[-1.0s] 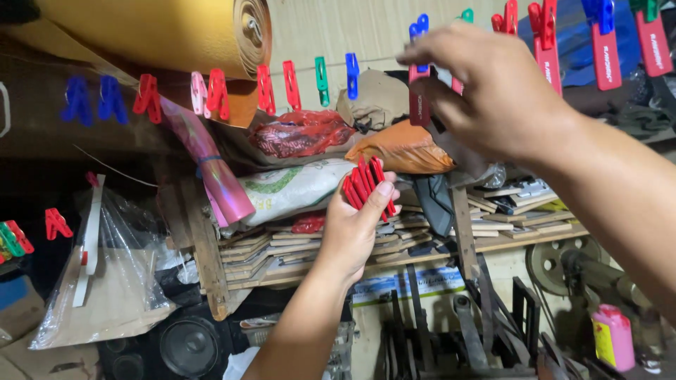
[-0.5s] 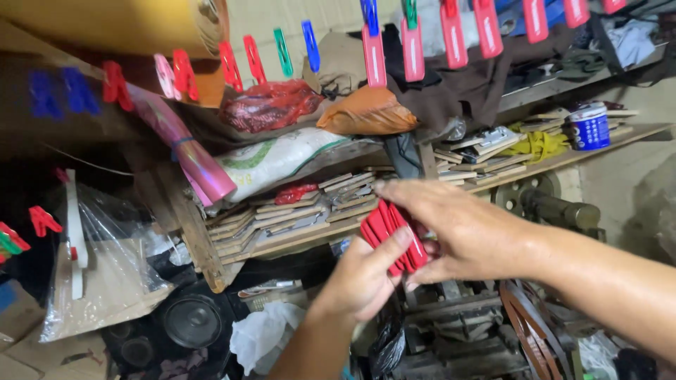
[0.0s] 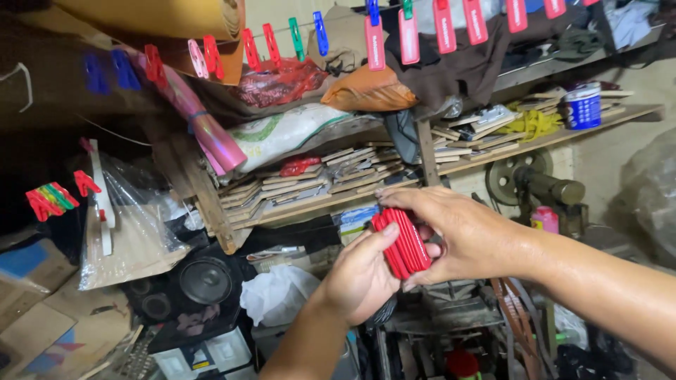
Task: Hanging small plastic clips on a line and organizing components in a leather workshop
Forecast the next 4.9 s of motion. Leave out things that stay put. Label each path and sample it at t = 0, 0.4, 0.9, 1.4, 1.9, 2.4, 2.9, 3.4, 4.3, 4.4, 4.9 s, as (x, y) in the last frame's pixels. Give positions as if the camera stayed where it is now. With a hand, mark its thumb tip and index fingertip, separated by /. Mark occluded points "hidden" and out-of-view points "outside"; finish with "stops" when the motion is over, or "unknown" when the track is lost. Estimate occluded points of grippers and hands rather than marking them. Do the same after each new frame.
stack of red leather tags: (401, 243) (451, 239) (513, 195) (505, 177) (401, 146) (351, 76) (369, 74) (386, 73) (410, 72) (408, 74) (431, 59)
blue plastic clip: (373, 11) (373, 11) (373, 11) (373, 11) (373, 11) (371, 14) (379, 27) stops
green plastic clip: (407, 8) (407, 8) (407, 8) (407, 8) (407, 8) (407, 8) (407, 8) (412, 8) (417, 11) (414, 2) (418, 23)
red leather tag: (375, 44) (375, 44) (375, 44) (375, 44) (375, 44) (375, 44) (384, 65) hidden hidden hidden hidden
left hand: (395, 226)/(421, 219) (452, 223)/(465, 209) (536, 192)/(526, 174) (530, 170)/(515, 160) (425, 141)/(410, 128) (352, 54)/(362, 49) (379, 60)/(391, 44) (396, 59)/(399, 45) (427, 66)/(423, 58) (426, 70)/(421, 56) (436, 44)/(445, 32)
right hand: (409, 293)/(386, 201) (462, 298)/(437, 191) (527, 250)/(504, 146) (517, 216)/(497, 144) (488, 137)/(473, 98) outside (371, 9)/(363, 3) outside outside outside outside

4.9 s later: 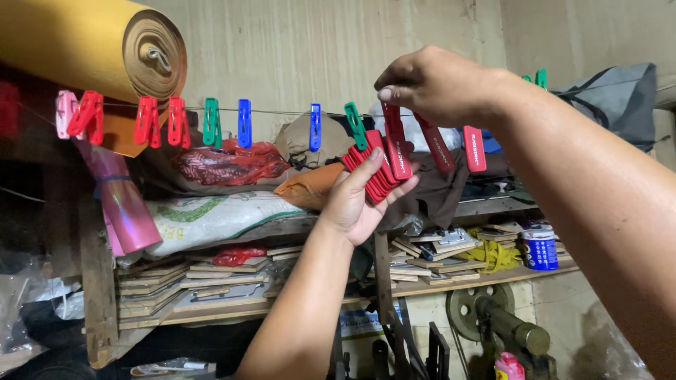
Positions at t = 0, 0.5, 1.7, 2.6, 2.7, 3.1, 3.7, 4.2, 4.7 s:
stack of red leather tags: (375, 169) (388, 174) (414, 198) (430, 168) (432, 163) (446, 162) (469, 155) (484, 158) (488, 160)
red plastic clip: (390, 109) (397, 100) (392, 123) stops
red plastic clip: hidden hidden (422, 102) (419, 123) stops
blue plastic clip: (464, 91) (464, 91) (464, 91) (453, 103) (454, 104) (461, 99) (466, 122) stops
green plastic clip: (495, 93) (495, 93) (495, 93) (495, 93) (495, 93) (488, 94) (480, 95) (492, 92) (488, 101)
red leather tag: (398, 151) (406, 164) hidden hidden hidden hidden hidden hidden hidden
red leather tag: (474, 148) (474, 148) (474, 148) (474, 148) (474, 148) (494, 152) hidden hidden hidden
red leather tag: (515, 135) (515, 135) (515, 135) (515, 135) (515, 135) (515, 135) (515, 135) (539, 133) (529, 147)
left hand: (379, 154)/(393, 144) (400, 163)/(408, 158) (425, 191)/(429, 179) (437, 154)/(443, 147) (438, 148)/(451, 141) (459, 148)/(460, 139) (477, 139)/(474, 131) (484, 144)/(492, 128) (498, 147)/(495, 141)
right hand: (383, 94)/(379, 91) (393, 94)/(383, 69) (435, 99)/(424, 71) (451, 84)/(450, 91) (451, 85)/(449, 92) (450, 83)/(443, 70) (477, 82)/(473, 82) (494, 79)/(483, 78) (489, 90)/(493, 72)

